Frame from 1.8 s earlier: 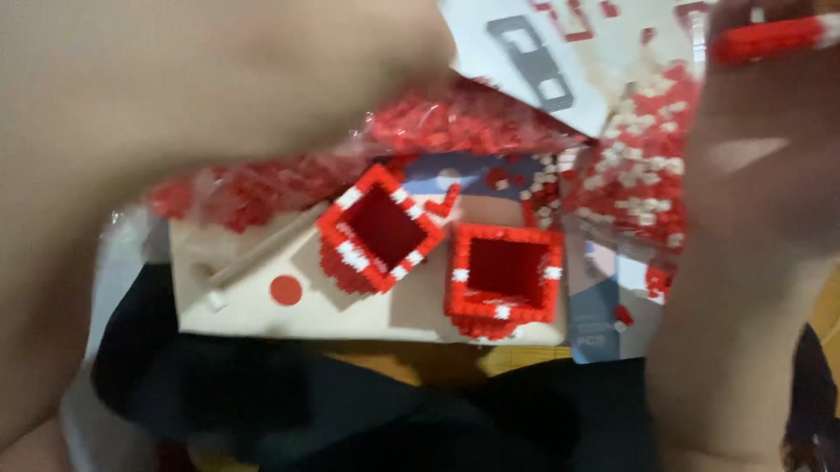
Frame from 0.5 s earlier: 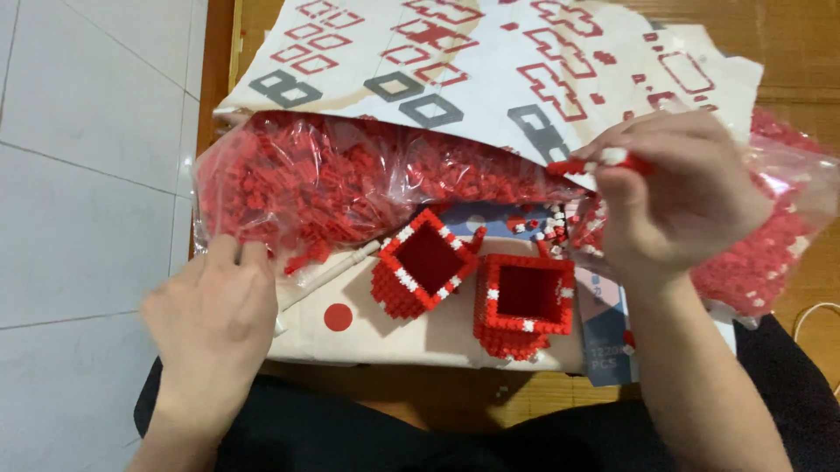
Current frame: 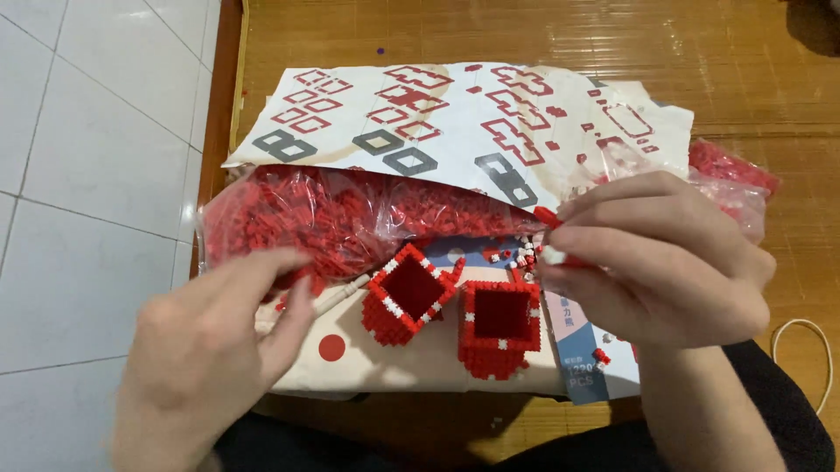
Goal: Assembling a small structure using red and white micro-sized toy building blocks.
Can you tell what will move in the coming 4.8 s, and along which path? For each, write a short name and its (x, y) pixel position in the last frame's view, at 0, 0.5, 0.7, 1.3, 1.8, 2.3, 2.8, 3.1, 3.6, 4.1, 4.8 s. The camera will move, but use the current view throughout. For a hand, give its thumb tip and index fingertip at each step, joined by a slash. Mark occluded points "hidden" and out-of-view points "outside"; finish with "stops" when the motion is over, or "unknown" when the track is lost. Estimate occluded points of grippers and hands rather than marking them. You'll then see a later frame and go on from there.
red and white L-shaped block strip: (556, 243) (502, 165) (495, 180) (480, 192) (478, 189) (481, 191) (489, 188) (482, 168) (544, 115) (584, 102) (462, 149)
small red block piece: (302, 273) (416, 138) (442, 164) (451, 185) (452, 186) (455, 193) (465, 193) (460, 172) (510, 134) (535, 122) (430, 170)
small white plastic hammer: (335, 298) (335, 298) (335, 298) (335, 298) (335, 298) (335, 298) (335, 298) (335, 298) (337, 292) (339, 288) (340, 132)
left hand: (291, 285)/(291, 255) (419, 142)/(415, 127) (449, 176)/(445, 144) (460, 194)/(458, 170) (469, 198)/(462, 172) (473, 203)/(464, 178) (485, 204)/(471, 177) (474, 185)/(465, 159) (426, 219)/(401, 146) (320, 308)/(311, 301) (353, 151)/(341, 124)
right hand: (534, 251)/(559, 235) (484, 161)/(494, 152) (478, 179)/(489, 165) (467, 187)/(480, 183) (473, 189)/(484, 181) (474, 192)/(488, 182) (481, 187)/(495, 181) (471, 173)/(484, 163) (556, 113)/(567, 101) (611, 79)/(600, 84) (471, 164)/(466, 160)

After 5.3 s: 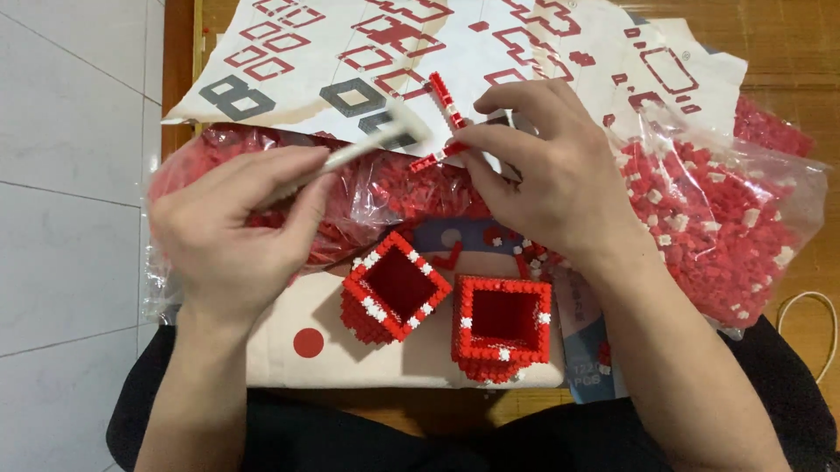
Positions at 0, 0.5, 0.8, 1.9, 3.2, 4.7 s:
red and white L-shaped block strip: (451, 131) (458, 117) (450, 131) (449, 130) (451, 236) (430, 281)
small red block piece: (423, 163) (418, 159) (415, 156) (418, 153) (451, 293) (404, 320)
small white plastic hammer: (354, 149) (390, 171) (369, 172) (305, 307) (240, 338) (240, 338)
left hand: (324, 177)/(321, 146) (341, 191)/(335, 193) (330, 197)/(331, 203) (265, 346)/(267, 331) (372, 375)/(324, 339) (392, 328)/(394, 314)
right hand: (475, 147)/(463, 132) (468, 151)/(464, 132) (465, 151)/(460, 134) (452, 160)/(444, 137) (446, 212)/(431, 174) (456, 299)/(398, 236)

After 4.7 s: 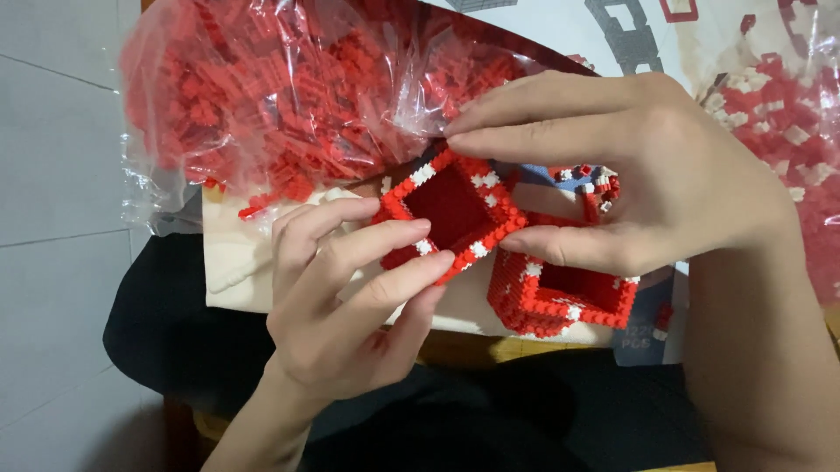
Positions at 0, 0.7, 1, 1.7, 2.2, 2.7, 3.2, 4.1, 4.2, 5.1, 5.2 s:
red and white L-shaped block strip: (499, 220) (502, 224) (501, 220) (495, 220) (499, 215) (553, 253) (497, 305) (471, 326) (519, 284) (494, 262) (486, 269)
small red block piece: (457, 266) (458, 268) (456, 267) (451, 268) (436, 264) (433, 291) (322, 294) (283, 300) (297, 298) (375, 291) (373, 293)
hollow red and white block structure: (449, 214) (449, 214) (449, 214) (449, 214) (440, 217) (483, 266) (459, 273) (415, 283) (415, 225) (444, 241) (439, 233)
left hand: (437, 273)/(447, 258) (436, 279)/(445, 263) (440, 283)/(443, 262) (463, 287)/(389, 198) (460, 252)/(395, 142) (473, 343)/(365, 171) (382, 339)/(360, 269) (354, 322)/(352, 259) (367, 318)/(362, 257) (381, 304)/(354, 271) (375, 297)/(351, 272)
right hand: (525, 246)/(464, 153) (523, 231)/(470, 158) (532, 232)/(475, 143) (529, 228)/(472, 158) (532, 201)/(470, 137) (548, 374)/(574, 243) (478, 407)/(568, 293) (432, 433)/(513, 286) (427, 407)/(505, 244) (490, 308)/(509, 176) (466, 300)/(455, 163)

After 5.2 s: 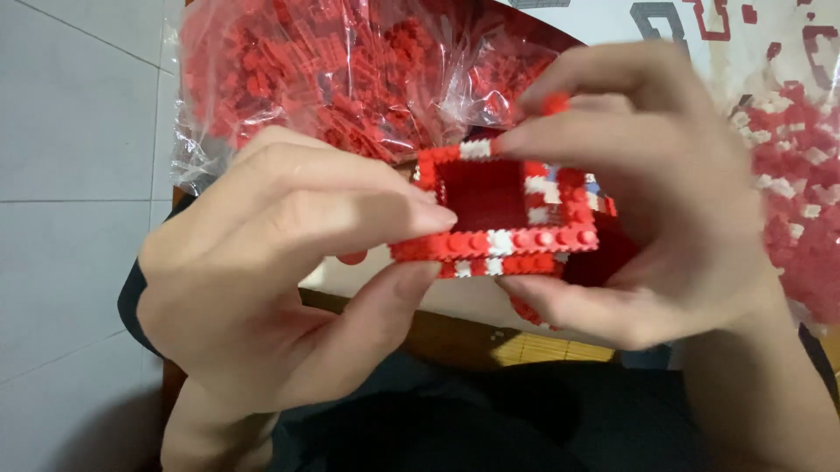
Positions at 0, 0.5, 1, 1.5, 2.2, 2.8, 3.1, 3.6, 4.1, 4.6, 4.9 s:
red and white L-shaped block strip: (538, 239) (569, 232) (541, 256) (524, 276) (515, 274) (547, 302) (553, 302) (707, 351) (712, 347) (832, 109) (737, 98)
small red block piece: (441, 246) (479, 248) (512, 258) (480, 277) (475, 277) (486, 279) (492, 280) (507, 283) (661, 294) (768, 171) (783, 82)
hollow red and white block structure: (488, 210) (496, 204) (532, 241) stops
left hand: (437, 254)/(428, 223) (476, 262)/(456, 226) (526, 266)/(518, 239) (456, 281)/(466, 275) (457, 282)/(464, 267) (508, 270)/(516, 270) (496, 285)/(498, 285) (443, 329)/(431, 332) (563, 286)/(555, 281) (775, 168)/(803, 148) (751, 92)/(800, 50)
right hand: (504, 277)/(513, 144) (536, 311)/(491, 102) (533, 347)/(516, 186) (528, 294)/(525, 241) (535, 281)/(533, 255) (538, 311)/(569, 297) (551, 317)/(577, 299) (596, 371)/(630, 360) (632, 318)/(743, 352) (787, 96)/outside (709, 94)/(762, 110)

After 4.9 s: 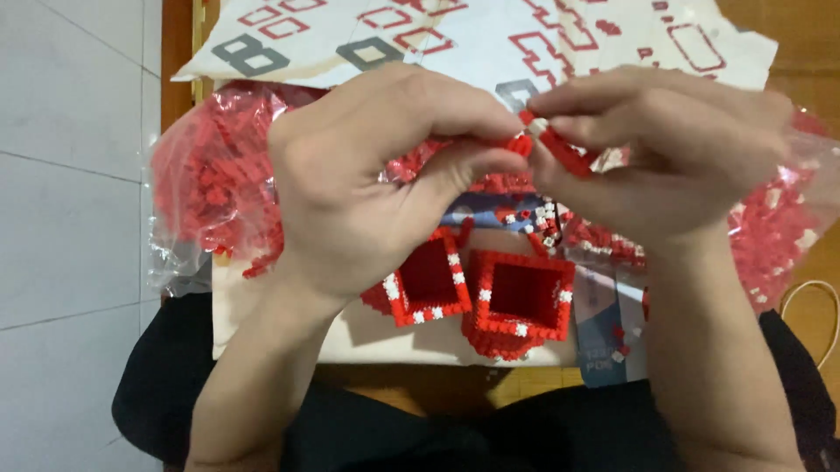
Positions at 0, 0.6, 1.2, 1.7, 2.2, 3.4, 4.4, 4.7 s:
red and white L-shaped block strip: (554, 140) (567, 163) (557, 179) (562, 181) (546, 145) (533, 146) stops
small red block piece: (517, 144) hidden hidden (511, 178) (496, 153) (485, 150) (489, 148) (483, 153)
left hand: (512, 151)/(506, 127) (503, 186)/(509, 172) (478, 192)/(478, 177) (493, 203)/(495, 190) (494, 196)/(496, 183) (486, 194)/(483, 177) (487, 178)/(484, 159) (482, 179)/(479, 161)
right hand: (537, 139)/(571, 147) (534, 185)/(557, 141) (531, 205)/(558, 156) (534, 193)/(561, 154) (538, 160)/(534, 128) (522, 155)/(524, 126) (543, 159)/(536, 133) (543, 161)/(536, 135)

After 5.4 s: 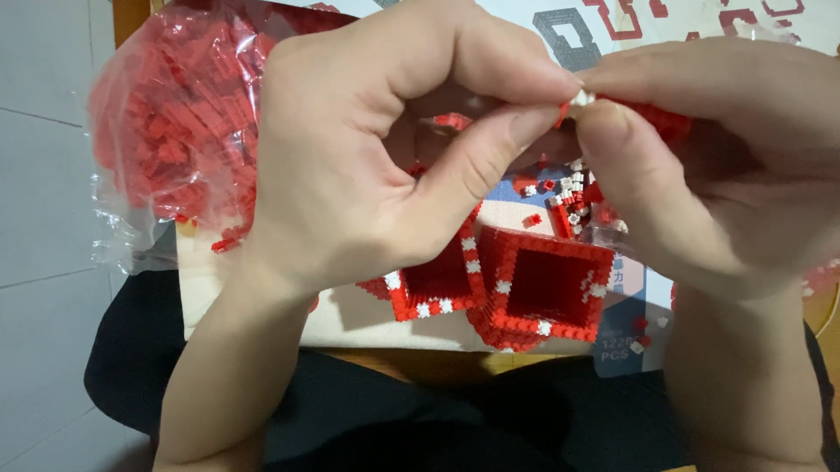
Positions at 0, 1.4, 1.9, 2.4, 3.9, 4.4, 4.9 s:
red and white L-shaped block strip: (622, 110) (634, 137) (629, 131) (634, 137) (677, 246) (661, 291) (662, 278)
small red block piece: (562, 114) (580, 146) (573, 138) (576, 148) hidden hidden hidden
left hand: (546, 167)/(554, 146) (526, 166)/(530, 145) (532, 172)/(535, 153) (525, 163)/(527, 143) (496, 221)/(493, 211) (441, 281)/(428, 281) (499, 252)/(490, 246)
right hand: (607, 114)/(607, 76) (619, 161)/(629, 114) (621, 130)/(632, 86) (629, 149)/(640, 106) (625, 268)/(647, 218) (637, 325)/(655, 267) (619, 310)/(645, 255)

